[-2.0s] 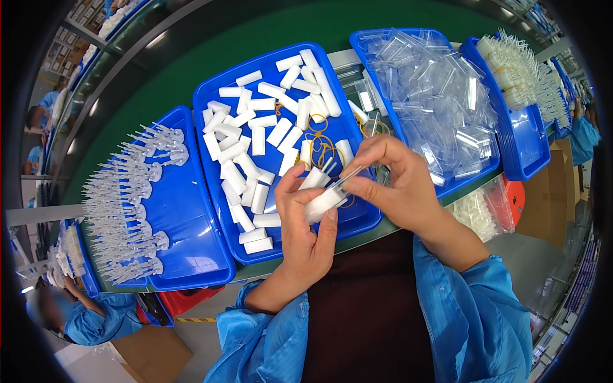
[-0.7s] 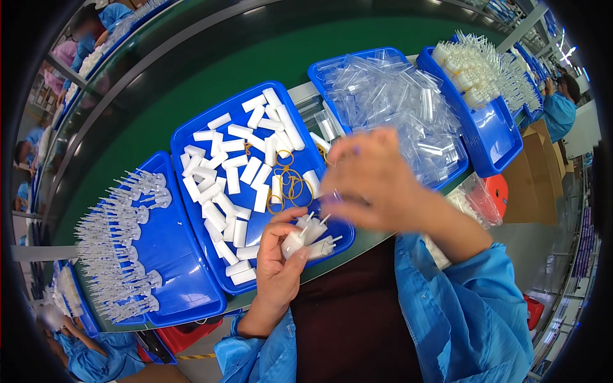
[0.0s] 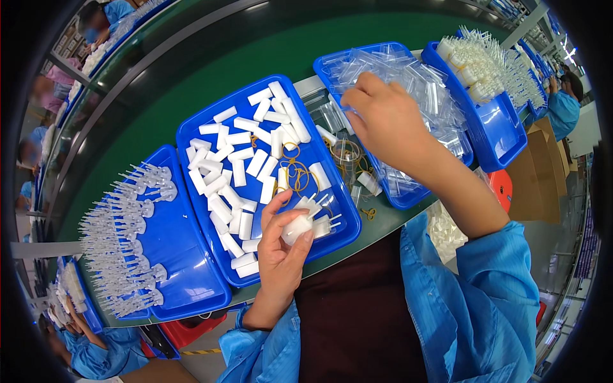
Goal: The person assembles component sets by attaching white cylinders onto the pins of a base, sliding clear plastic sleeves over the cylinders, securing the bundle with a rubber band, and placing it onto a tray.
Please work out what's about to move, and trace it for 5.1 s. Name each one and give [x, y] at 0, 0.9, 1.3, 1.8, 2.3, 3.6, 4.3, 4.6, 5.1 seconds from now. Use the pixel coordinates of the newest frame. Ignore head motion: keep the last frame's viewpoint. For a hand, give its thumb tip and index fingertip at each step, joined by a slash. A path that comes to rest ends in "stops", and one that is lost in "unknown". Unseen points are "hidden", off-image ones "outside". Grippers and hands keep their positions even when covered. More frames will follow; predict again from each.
clear plastic sleeve: hidden [326, 198] [325, 199] [322, 202] [320, 201] [318, 232] hidden hidden hidden
left hand: [311, 233]/[305, 213] [318, 226]/[310, 210] [315, 226]/[308, 210] [306, 221]/[303, 213] [304, 220]/[304, 213] [318, 253]/[277, 203] [318, 246]/[310, 222] [311, 236]/[297, 220] [308, 234]/[295, 216]
right hand: [355, 117]/[352, 109] [333, 199]/[320, 171] [332, 201]/[323, 178] [331, 204]/[323, 183] [326, 205]/[321, 182] [326, 239]/[325, 218] [327, 260]/[326, 247] [330, 195]/[325, 182] [340, 95]/[334, 83]

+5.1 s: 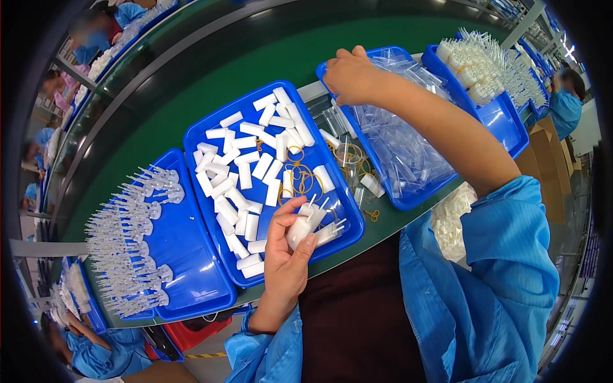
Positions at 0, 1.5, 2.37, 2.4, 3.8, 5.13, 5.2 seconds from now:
clear plastic sleeve: hidden [327, 196] [328, 206] [328, 206] [334, 211] [323, 237] [323, 238]
left hand: [313, 234]/[299, 216] [319, 227]/[309, 213] [309, 222]/[311, 216] [309, 222]/[311, 216] [319, 230]/[312, 219] [317, 256]/[289, 208] [320, 257]/[294, 211]
right hand: [343, 100]/[337, 88] [330, 194]/[319, 178] [334, 211]/[331, 193] [334, 211]/[331, 193] [336, 215]/[337, 198] [332, 240]/[332, 225] [331, 244]/[330, 229]

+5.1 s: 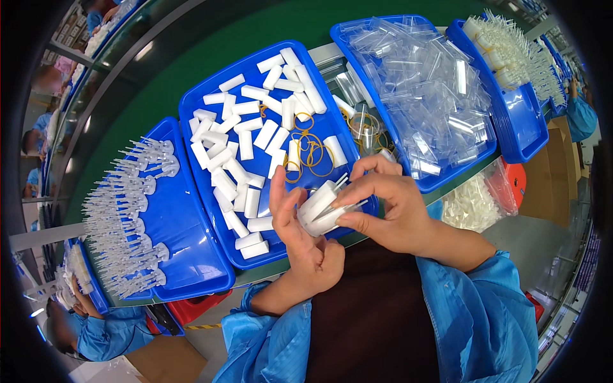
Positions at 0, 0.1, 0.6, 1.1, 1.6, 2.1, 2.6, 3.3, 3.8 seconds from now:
clear plastic sleeve: hidden hidden hidden hidden hidden hidden hidden [360, 166] [345, 183]
left hand: [324, 238]/[295, 185] [328, 239]/[301, 188] [330, 245]/[313, 200] [319, 227]/[299, 200] [320, 221]/[305, 202] [323, 216]/[311, 198] [325, 214]/[313, 197] [326, 211]/[318, 193] [329, 210]/[320, 192]
right hand: [342, 223]/[344, 206] [341, 226]/[341, 209] [347, 254]/[342, 240] [360, 125]/[353, 104] [386, 59]/[378, 48] [388, 60]/[380, 53] [389, 61]/[380, 52] [353, 180]/[344, 142] [349, 182]/[338, 146]

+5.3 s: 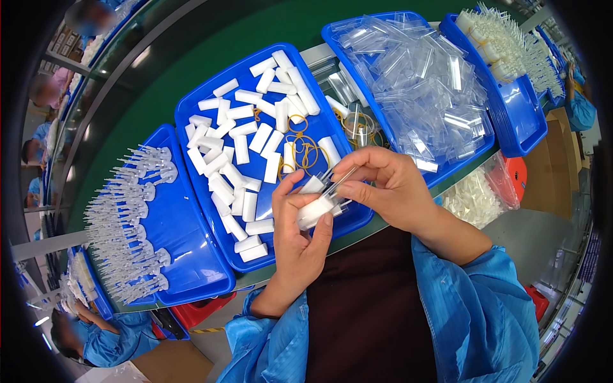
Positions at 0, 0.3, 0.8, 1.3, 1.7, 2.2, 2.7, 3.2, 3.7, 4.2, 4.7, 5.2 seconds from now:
pinned base with white cylinders: [317, 202] [316, 201] [323, 210] [326, 217] [326, 210] [320, 207] [316, 206] [322, 201] [320, 199] [322, 198] stops
clear plastic sleeve: [342, 182] [343, 193] [331, 219] hidden hidden hidden hidden hidden hidden hidden hidden hidden
clear plastic sleeve: hidden hidden hidden hidden hidden hidden [359, 133] [360, 180] [365, 182] [356, 185] [355, 189] [348, 191]
left hand: [328, 211]/[318, 198] [327, 215]/[318, 196] [333, 235]/[292, 191] [333, 237]/[321, 206] [332, 220]/[320, 198] [328, 219]/[320, 200] [328, 218]/[321, 199] [335, 215]/[330, 199] [332, 210]/[326, 196] [338, 211]/[329, 196] [336, 211]/[330, 197] [322, 202]/[328, 198]
right hand: [342, 190]/[336, 169] [351, 194]/[344, 176] [340, 224]/[339, 203] [347, 246]/[346, 235] [381, 115]/[368, 100] [394, 79]/[387, 68] [375, 131]/[367, 118] [359, 193]/[353, 144] [360, 195]/[355, 151] [351, 197]/[339, 165] [353, 199]/[342, 159] [349, 198]/[341, 167]

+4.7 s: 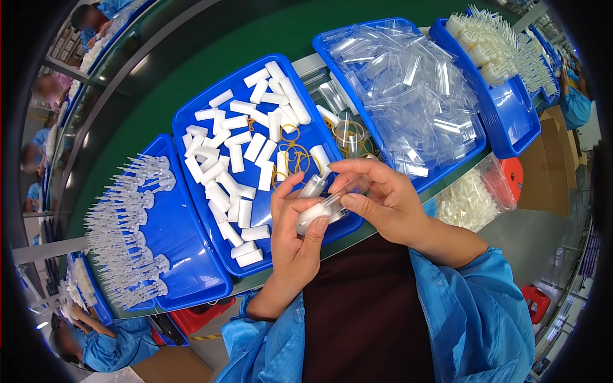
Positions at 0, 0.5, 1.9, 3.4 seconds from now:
pinned base with white cylinders: [314, 204] [316, 201] [321, 204] [313, 255]
left hand: [327, 217]/[321, 203] [313, 208]/[319, 204] [331, 217]/[321, 203] [331, 300]/[314, 200]
right hand: [343, 205]/[332, 166] [339, 205]/[330, 175] [350, 200]/[337, 172] [342, 281]/[326, 269]

